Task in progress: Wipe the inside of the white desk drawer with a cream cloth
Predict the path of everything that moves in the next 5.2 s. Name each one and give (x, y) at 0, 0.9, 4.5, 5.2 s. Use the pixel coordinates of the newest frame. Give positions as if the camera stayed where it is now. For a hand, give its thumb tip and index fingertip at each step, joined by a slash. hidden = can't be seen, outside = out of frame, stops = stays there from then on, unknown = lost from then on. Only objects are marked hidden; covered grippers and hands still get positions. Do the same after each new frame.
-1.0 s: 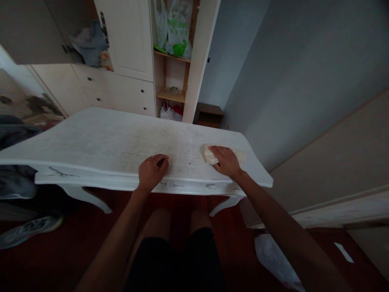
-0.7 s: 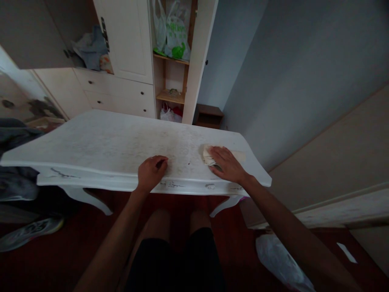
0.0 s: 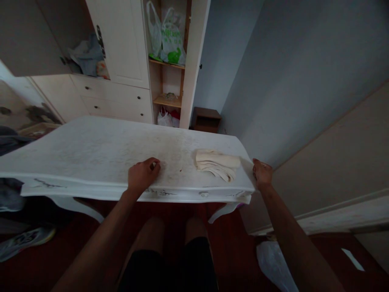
white desk drawer: (201, 195) (201, 196) hidden (209, 248)
left hand: (158, 164)/(158, 164) (211, 198)/(208, 200) unknown

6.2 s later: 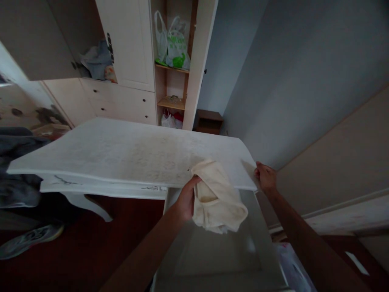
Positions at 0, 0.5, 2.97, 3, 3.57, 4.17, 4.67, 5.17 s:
cream cloth: (216, 198) (219, 230) (222, 199) (224, 200) (228, 214) (217, 241) (187, 200) (190, 198)
left hand: (204, 175)/(216, 175) (222, 211)/(230, 207) (234, 197)/(234, 188) (236, 196)/(236, 189) (241, 234)/(250, 230) (219, 258)/(234, 265) (192, 201)/(197, 197) (189, 199)/(195, 194)
right hand: (256, 162)/(256, 174) (238, 237)/(227, 229) unknown

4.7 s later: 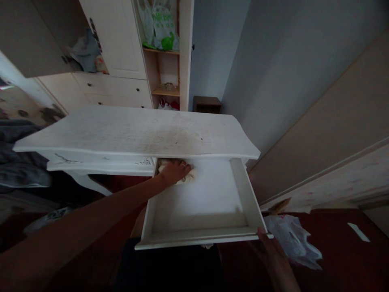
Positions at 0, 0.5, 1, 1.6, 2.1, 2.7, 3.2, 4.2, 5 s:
cream cloth: (179, 173) (181, 172) (163, 201) (179, 211) (224, 209) (227, 212) (204, 187) (260, 212) (216, 174)
left hand: (181, 171)/(187, 168) (179, 170)/(185, 166) (161, 202)/(166, 208) (176, 213)/(181, 208) (231, 208)/(232, 205) (236, 213)/(240, 213) (209, 182)/(210, 176) (253, 225)/(267, 213) (227, 174)/(228, 169)

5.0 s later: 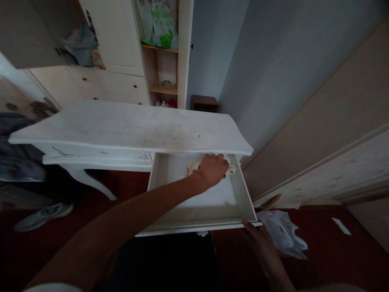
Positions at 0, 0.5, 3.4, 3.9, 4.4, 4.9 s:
cream cloth: (211, 169) (154, 168) hidden hidden (135, 242) (170, 187)
white desk drawer: (198, 193) (202, 194) (203, 193) (201, 193) (199, 184) (197, 172)
left hand: (221, 168)/(223, 164) (148, 173)/(167, 168) unknown
right hand: (244, 220)/(243, 211) (242, 221)/(243, 212) (233, 231)/(225, 226) (199, 232)/(197, 238) (197, 209)/(196, 215) (193, 183)/(192, 188)

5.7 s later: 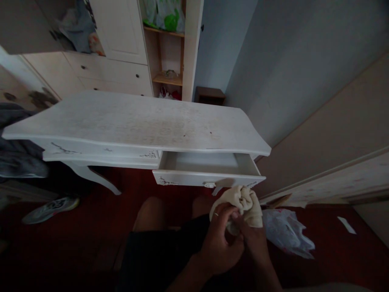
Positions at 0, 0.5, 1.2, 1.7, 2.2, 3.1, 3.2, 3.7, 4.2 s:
cream cloth: (239, 206) (225, 194) (245, 188) (231, 203) (234, 178) (220, 168) (220, 168) (225, 192) (232, 171)
white desk drawer: (208, 170) (209, 171) (204, 170) (205, 164) (205, 161) stops
left hand: (236, 233)/(239, 210) (186, 186)/(187, 173) (195, 184)/(197, 166) (193, 173)/(197, 155) (191, 168)/(196, 150) (190, 167)/(196, 150) (190, 168)/(196, 149) (189, 162)/(195, 149) (177, 136)/(180, 137)
right hand: (233, 212)/(240, 194) (227, 198)/(221, 184) (252, 188)/(263, 180) (238, 193)/(239, 186) (244, 176)/(252, 170) (227, 163)/(231, 156) (227, 162)/(231, 155) (221, 177)/(216, 165) (227, 167)/(219, 158)

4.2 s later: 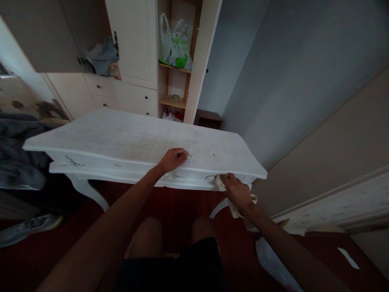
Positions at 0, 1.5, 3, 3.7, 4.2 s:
cream cloth: (233, 192) (217, 149) stops
left hand: (185, 156)/(188, 157) (179, 144)/(180, 143) (169, 130)/(169, 140) (164, 126)/(164, 145) (168, 137)/(165, 146)
right hand: (228, 187)/(221, 179) (255, 149)/(253, 157) (253, 153)/(250, 159) (264, 148)/(253, 162) (262, 152)/(258, 162)

